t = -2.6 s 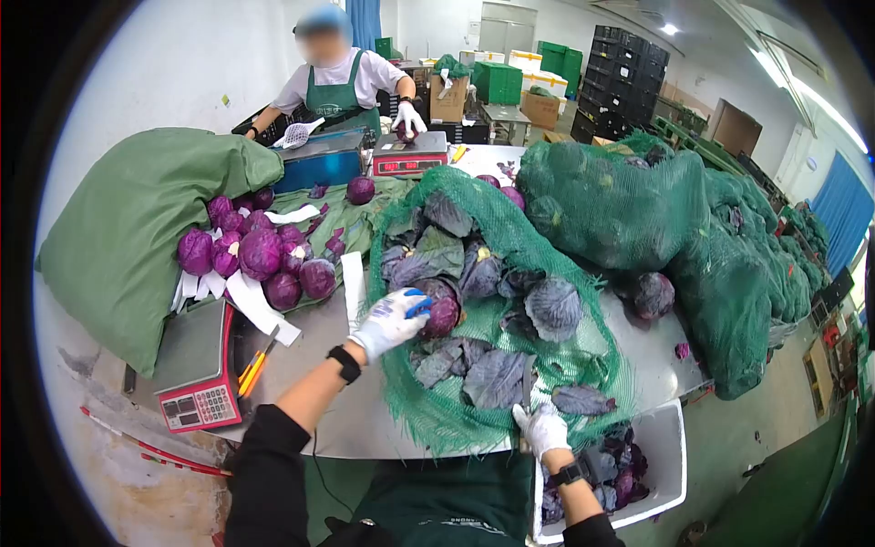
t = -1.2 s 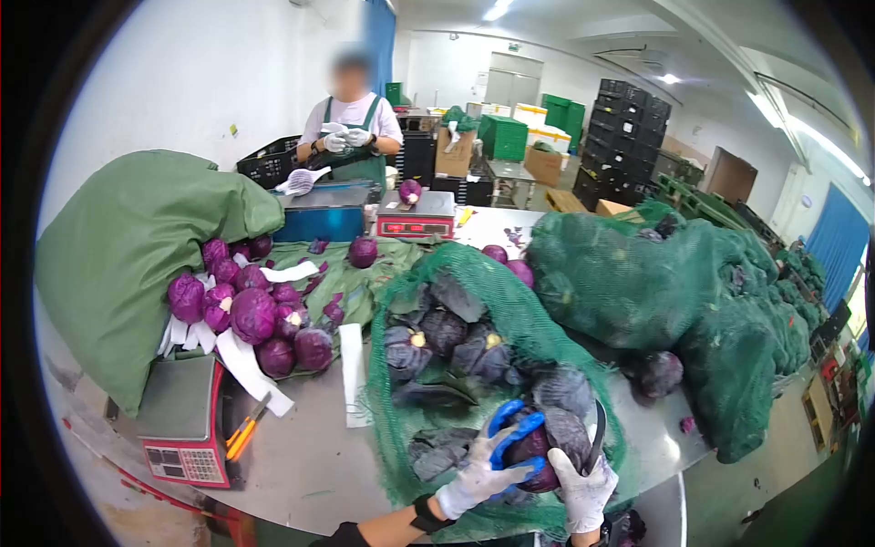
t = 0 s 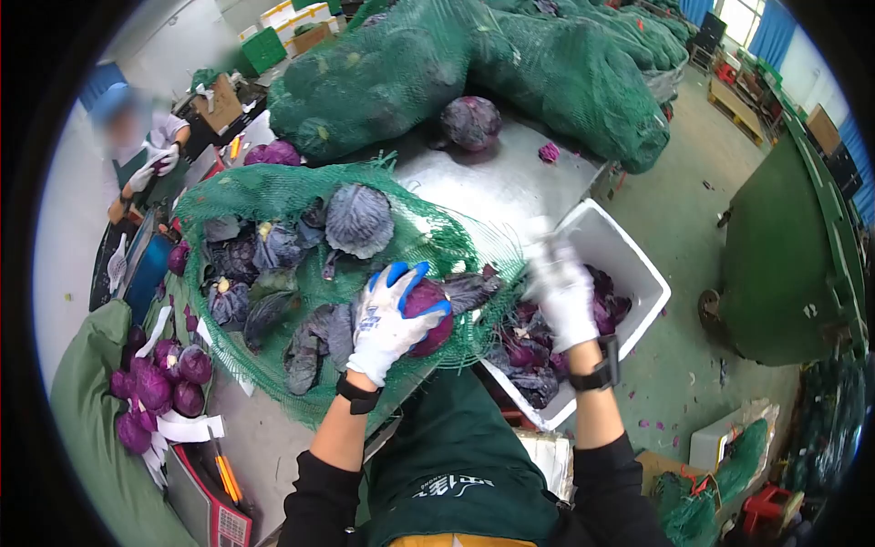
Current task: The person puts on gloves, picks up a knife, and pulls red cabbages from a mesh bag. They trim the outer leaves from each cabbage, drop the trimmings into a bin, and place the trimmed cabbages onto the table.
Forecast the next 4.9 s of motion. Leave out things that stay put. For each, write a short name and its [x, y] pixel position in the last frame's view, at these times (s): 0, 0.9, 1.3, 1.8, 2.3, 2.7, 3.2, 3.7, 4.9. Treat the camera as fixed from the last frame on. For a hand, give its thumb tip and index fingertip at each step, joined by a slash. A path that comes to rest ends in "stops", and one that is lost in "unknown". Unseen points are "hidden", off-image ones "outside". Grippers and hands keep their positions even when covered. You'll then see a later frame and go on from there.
knife: [539, 239] [438, 305] [423, 305] [472, 268] [536, 267] [503, 308] [504, 299] [528, 233] [541, 261]
red cabbage: [418, 317] [407, 316] [397, 330] [442, 298] [446, 292] [454, 281] [457, 281] [455, 300] [444, 301]
cabbage stem end with leaves: hidden hidden hidden [399, 247] [506, 225] [417, 221] stops
left hand: [439, 316]/[420, 269] [415, 317]/[401, 284] [398, 332]/[379, 301] [436, 291]/[425, 261] [442, 292]/[429, 253] [438, 262]/[433, 241] [449, 264]/[440, 236] [451, 305]/[434, 263] [429, 291]/[411, 270]
right hand: [530, 257]/[537, 249] [457, 332]/[455, 326] [450, 335]/[452, 335] [485, 308]/[486, 272] [532, 294]/[531, 298] [507, 337]/[515, 322] [508, 322]/[518, 300] [508, 258]/[509, 268] [545, 281]/[520, 305]

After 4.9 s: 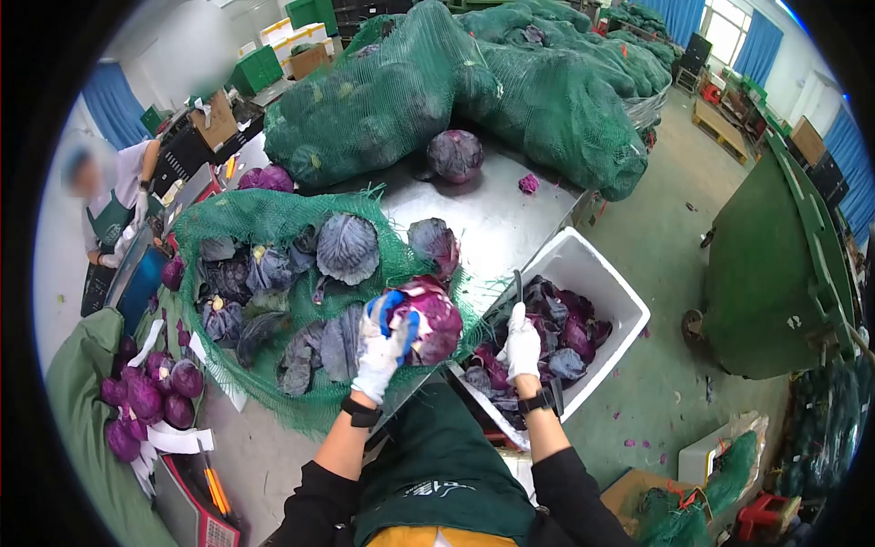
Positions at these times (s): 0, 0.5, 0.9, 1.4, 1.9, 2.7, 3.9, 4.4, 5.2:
knife: [518, 289] [456, 307] [448, 337] [448, 315] [532, 287] [457, 288] [525, 266] [453, 293] [442, 255]
red cabbage: [425, 325] [407, 317] [400, 314] [407, 316] [403, 321] [413, 330] [417, 320] [428, 328] [412, 337]
purple cabbage leaf: hidden hidden hidden hidden hidden hidden [466, 304] [457, 313] [434, 337]
left hand: [411, 317]/[395, 296] [397, 308]/[384, 282] [400, 300]/[389, 277] [423, 308]/[406, 283] [400, 317]/[392, 288] [402, 325]/[399, 294] [405, 312]/[404, 291] [441, 327]/[424, 292] [440, 353]/[422, 297]
right hand: [521, 307]/[498, 330] [446, 337]/[451, 310] [458, 360]/[471, 343] [448, 328]/[461, 324] [510, 288]/[530, 293] [434, 320]/[438, 327] [500, 294]/[524, 274] [454, 328]/[458, 326] [440, 292]/[445, 277]

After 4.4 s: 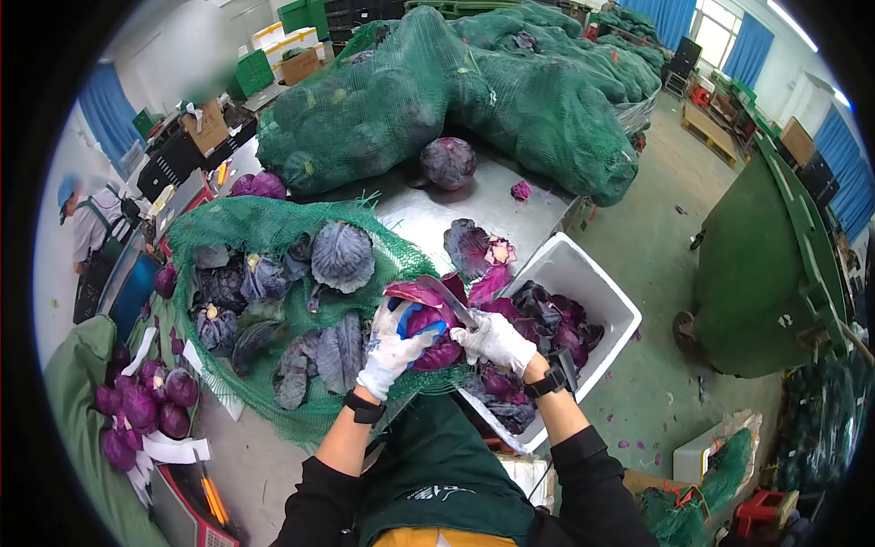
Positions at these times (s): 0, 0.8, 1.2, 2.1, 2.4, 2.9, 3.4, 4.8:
knife: [450, 301] [438, 263] [519, 288] [553, 284] [420, 302] [425, 299] [405, 285] [418, 303]
red cabbage: [429, 336] [419, 345] [388, 347] [386, 346] [343, 363] [155, 353] [143, 304] [143, 304]
red cabbage: [342, 256] [342, 256] [342, 256] [342, 256] [342, 256] [342, 256] [342, 256] [392, 331]
purple cabbage leaf: [460, 322] [443, 347] [443, 347] hidden hidden hidden hidden hidden
left hand: [438, 335]/[421, 300] [438, 360]/[419, 305] [394, 363]/[371, 316] [340, 343]/[384, 325] [302, 378]/[327, 336] [129, 374]/[142, 352] [196, 297]/[205, 278] [378, 326]/[386, 289]
right hand: [452, 335]/[455, 333] [436, 300]/[441, 285] [514, 314]/[514, 310] [530, 312]/[552, 305] [400, 340]/[402, 341] [422, 336]/[424, 338] [402, 315]/[402, 321] [383, 348]/[421, 291]

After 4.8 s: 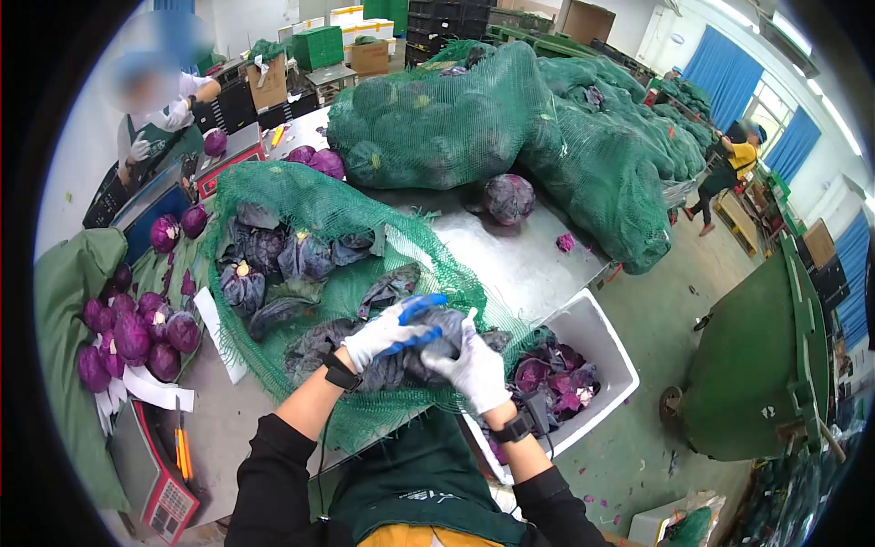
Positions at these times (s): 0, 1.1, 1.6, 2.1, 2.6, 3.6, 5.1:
knife: [469, 323] [467, 351] [467, 349] [478, 324] [510, 333] [590, 361] [509, 317]
red cabbage: [432, 342] [434, 342] [436, 344] [430, 339] [454, 339] [450, 344] [457, 318]
cabbage stem end with leaves: hidden hidden hidden [472, 318] [499, 321] [538, 355] [538, 355]
cupped outer cabbage leaf: hidden hidden hidden hidden [416, 353] [416, 269] [416, 269]
left hand: [431, 335]/[443, 302] [449, 357]/[434, 310] [458, 356]/[442, 308] [429, 368]/[414, 308] [437, 345]/[448, 319] [445, 347]/[439, 315] [475, 325]/[466, 287]
right hand: [426, 356]/[472, 313] [467, 375]/[474, 370] [467, 366]/[466, 365] [466, 357]/[478, 327] [502, 352]/[512, 331] [571, 371]/[564, 376] [497, 335]/[496, 345]

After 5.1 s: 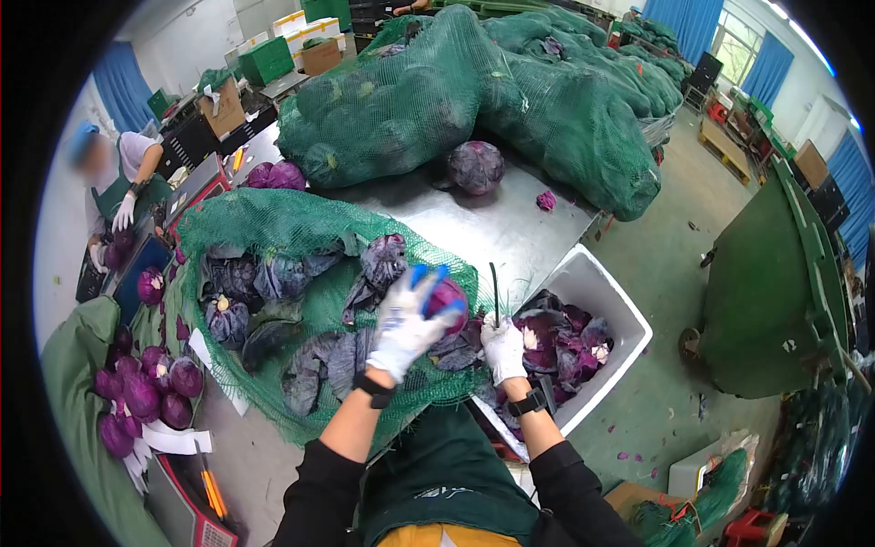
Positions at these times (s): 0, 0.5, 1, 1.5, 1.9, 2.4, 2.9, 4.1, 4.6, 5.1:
knife: [495, 294] [478, 318] [526, 286] [471, 327] [468, 316] [490, 289] [551, 313] hidden hidden [468, 275]
red cabbage: [437, 306] [419, 347] [432, 342] [438, 341] [446, 339] [424, 348] [422, 342] [387, 338] [173, 338] [165, 279]
purple cabbage leaf: hidden hidden hidden hidden hidden [479, 333] [486, 357] [486, 357] hidden hidden
left hand: [455, 313]/[437, 274] [424, 386]/[417, 334] [430, 371]/[437, 319] [456, 354]/[425, 308] [463, 336]/[437, 305] [404, 354]/[396, 328] [401, 351]/[395, 313] [352, 351]/[384, 324] [143, 360]/[152, 332] [243, 286]/[238, 267]
right hand: [486, 315]/[488, 326] [453, 330]/[473, 316] [499, 311]/[498, 324] [467, 343]/[476, 318] [469, 330]/[478, 316] [502, 302]/[492, 322] [538, 315]/[552, 321] [564, 321]/[590, 312] [540, 319]/[544, 310] [468, 314]/[470, 311]

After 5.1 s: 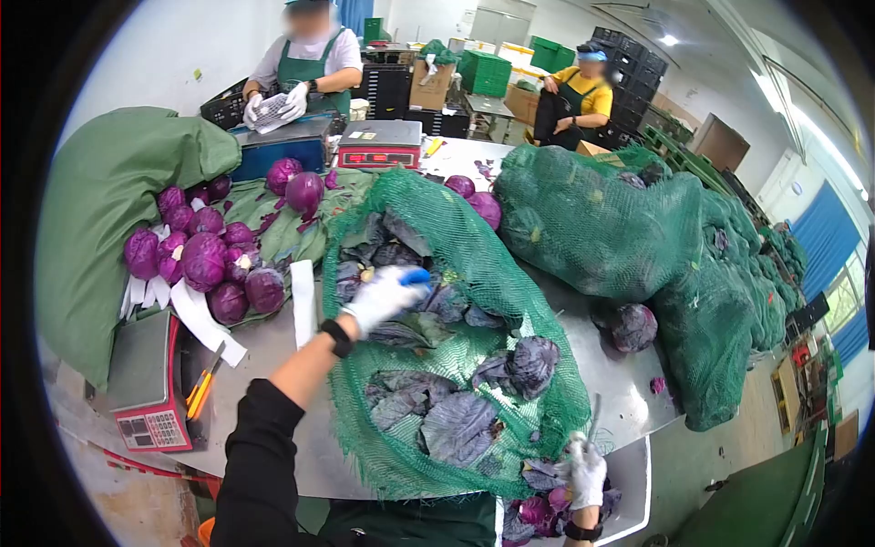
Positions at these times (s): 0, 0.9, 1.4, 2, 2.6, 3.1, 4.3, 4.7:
knife: [593, 417] [533, 361] [559, 361] [628, 446] [562, 465] [552, 460] [596, 438] [599, 460]
red cabbage: [444, 301] [455, 330] [509, 372] [537, 449] [540, 459] [537, 456] [530, 446] [521, 447]
left hand: [422, 293]/[422, 268] [442, 295]/[445, 291] [482, 395]/[501, 352] [535, 468]/[564, 443] [554, 466]/[570, 429] [551, 468]/[567, 436] [541, 467]/[555, 437] [521, 476]/[539, 438]
right hand: [574, 446]/[573, 442] [518, 384]/[512, 390] [516, 403]/[534, 377] [592, 452]/[592, 455] [558, 482]/[555, 484] [543, 471]/[540, 470] [592, 458]/[592, 452] [587, 474]/[587, 469]

